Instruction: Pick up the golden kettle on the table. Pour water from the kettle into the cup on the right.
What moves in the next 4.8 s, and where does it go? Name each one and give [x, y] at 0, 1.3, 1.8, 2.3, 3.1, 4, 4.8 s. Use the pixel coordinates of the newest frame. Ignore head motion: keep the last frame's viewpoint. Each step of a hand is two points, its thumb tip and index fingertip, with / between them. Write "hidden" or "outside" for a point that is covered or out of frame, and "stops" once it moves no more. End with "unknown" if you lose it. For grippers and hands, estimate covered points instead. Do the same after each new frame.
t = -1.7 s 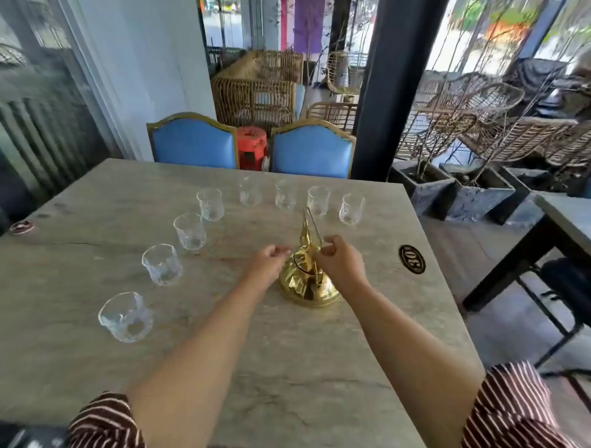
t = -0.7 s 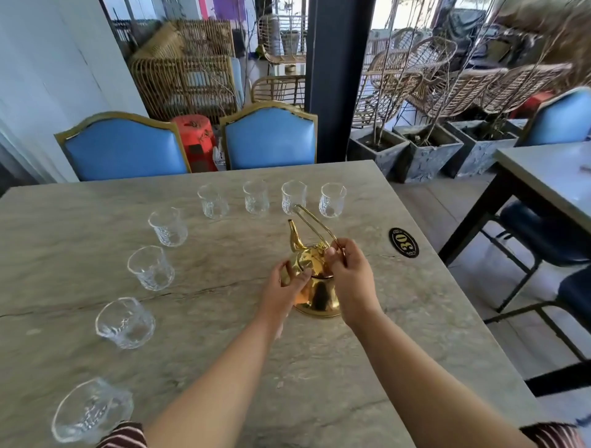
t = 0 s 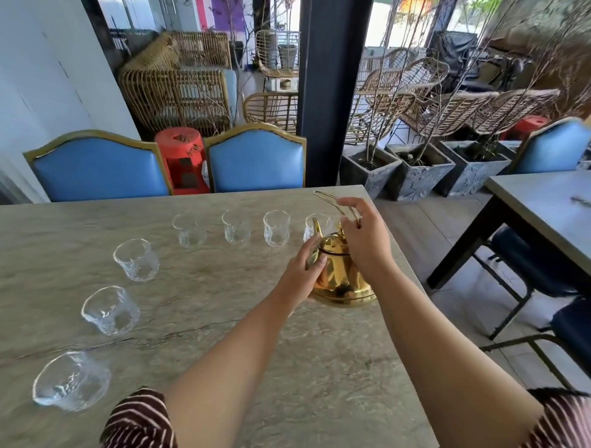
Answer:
golden kettle: [339, 269] [347, 268] [348, 268] [343, 273] [306, 259] [290, 259] [289, 260]
left hand: [324, 256]/[320, 235] [331, 252]/[332, 241] [332, 252]/[332, 242] [333, 259]/[333, 246] [309, 277]/[297, 238] [294, 288]/[283, 231] [293, 289]/[282, 234]
right hand: [347, 217]/[340, 200] [349, 211]/[339, 201] [350, 208]/[339, 199] [353, 221]/[344, 210] [319, 217]/[319, 210] [292, 203]/[286, 198] [288, 202]/[282, 197]

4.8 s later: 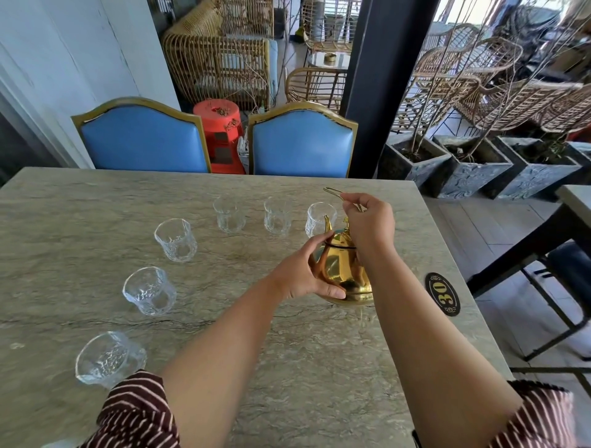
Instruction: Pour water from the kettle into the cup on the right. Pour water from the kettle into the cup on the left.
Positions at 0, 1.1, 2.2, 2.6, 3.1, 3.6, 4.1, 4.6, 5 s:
golden kettle: [343, 265] [341, 268] [299, 255] [292, 252] [294, 255] [293, 256] [293, 255] [291, 257] [276, 260]
left hand: [344, 297]/[333, 234] [342, 302]/[335, 235] [305, 291]/[290, 223] [292, 284]/[283, 221] [291, 284]/[281, 226] [290, 281]/[278, 224] [290, 283]/[279, 225] [293, 292]/[284, 226] [283, 298]/[267, 230]
right hand: [349, 200]/[342, 193] [353, 207]/[346, 201] [304, 197]/[296, 189] [291, 187]/[284, 184] [290, 187]/[285, 185] [288, 188]/[281, 186] [289, 187]/[282, 184] [299, 199]/[292, 194] [278, 210]/[276, 202]

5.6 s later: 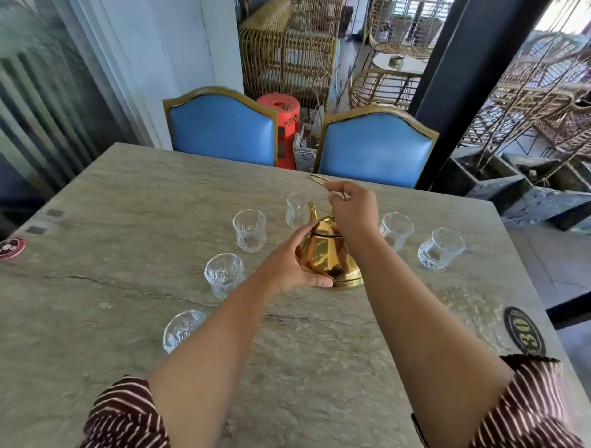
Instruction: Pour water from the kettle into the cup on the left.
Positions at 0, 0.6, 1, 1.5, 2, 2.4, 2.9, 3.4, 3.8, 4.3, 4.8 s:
golden kettle: [330, 252] [329, 255] [329, 255] [327, 251] [326, 253] [327, 253] [323, 260] [298, 271] [291, 274] stops
left hand: [331, 288]/[319, 222] [330, 286]/[315, 224] [332, 284]/[314, 223] [330, 281]/[312, 219] [328, 281]/[314, 219] [326, 281]/[313, 219] [330, 299]/[313, 227] [315, 310]/[281, 241] [305, 306]/[271, 244] stops
right hand: [334, 192]/[326, 182] [328, 188]/[319, 182] [327, 187]/[317, 181] [323, 183]/[315, 178] [322, 184]/[315, 180] [325, 184]/[317, 178] [333, 206]/[326, 197] [285, 208]/[278, 202] [264, 205]/[257, 202] [261, 205]/[253, 204] [258, 206]/[251, 206]

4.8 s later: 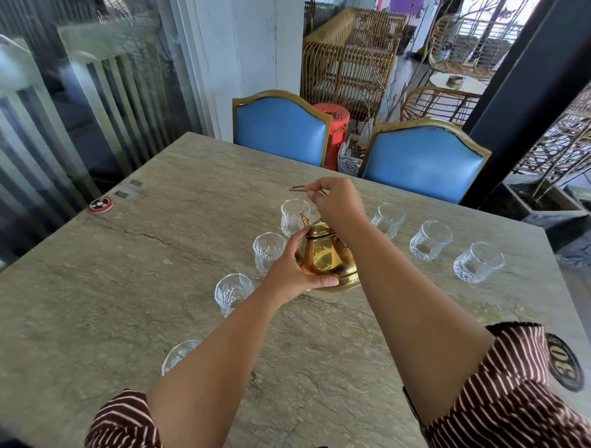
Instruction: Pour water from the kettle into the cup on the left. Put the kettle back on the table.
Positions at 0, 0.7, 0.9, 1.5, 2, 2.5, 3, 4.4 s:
golden kettle: [329, 256] [330, 255] [330, 256] [329, 269] [325, 299] [318, 304] [317, 309] [310, 310]
left hand: [340, 284]/[314, 225] [337, 283]/[314, 225] [338, 282]/[313, 224] [335, 307]/[312, 237] [336, 335]/[305, 264] [327, 334]/[293, 268] [322, 336]/[292, 270] [313, 335]/[287, 269]
right hand: [311, 190]/[304, 190] [311, 189]/[306, 189] [310, 188]/[304, 188] [327, 214]/[322, 210] [315, 240]/[309, 235] [288, 234]/[281, 231] [284, 234]/[279, 234] [282, 232]/[278, 232]

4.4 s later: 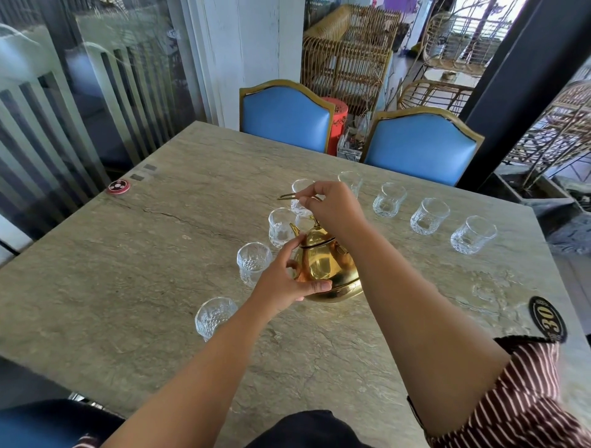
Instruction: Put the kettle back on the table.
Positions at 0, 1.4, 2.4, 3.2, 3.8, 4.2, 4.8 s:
golden kettle: [328, 265] [322, 309] [321, 316] [323, 314] [321, 329] [306, 377] [288, 417]
left hand: [331, 286]/[306, 231] [334, 334]/[289, 277] [334, 338]/[289, 281] [336, 340]/[291, 280] [334, 363]/[293, 289] [324, 414]/[269, 327] outside/[252, 361]
right hand: [302, 196]/[298, 197] [284, 245]/[270, 243] [279, 246]/[268, 247] [279, 243]/[269, 242] [307, 266]/[296, 260] [278, 307]/[268, 305] [230, 326]/[222, 324]

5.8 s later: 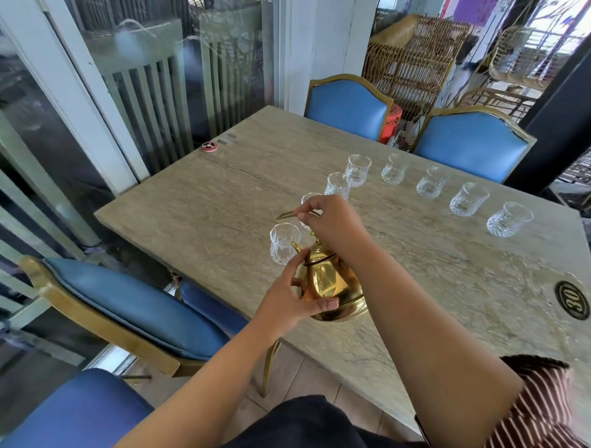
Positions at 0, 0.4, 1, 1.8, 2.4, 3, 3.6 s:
golden kettle: [331, 282] [331, 281] [332, 281] [324, 296] [383, 301] [486, 281] [492, 281]
left hand: [338, 301]/[308, 245] [338, 303]/[308, 245] [337, 301]/[307, 244] [330, 330]/[311, 258] [366, 336]/[363, 263] [473, 296]/[458, 276] [477, 296]/[468, 278]
right hand: [301, 212]/[296, 213] [298, 212]/[294, 214] [301, 208]/[295, 210] [318, 231]/[312, 228] [402, 268]/[404, 269] [511, 251]/[517, 262] [513, 254]/[515, 264]

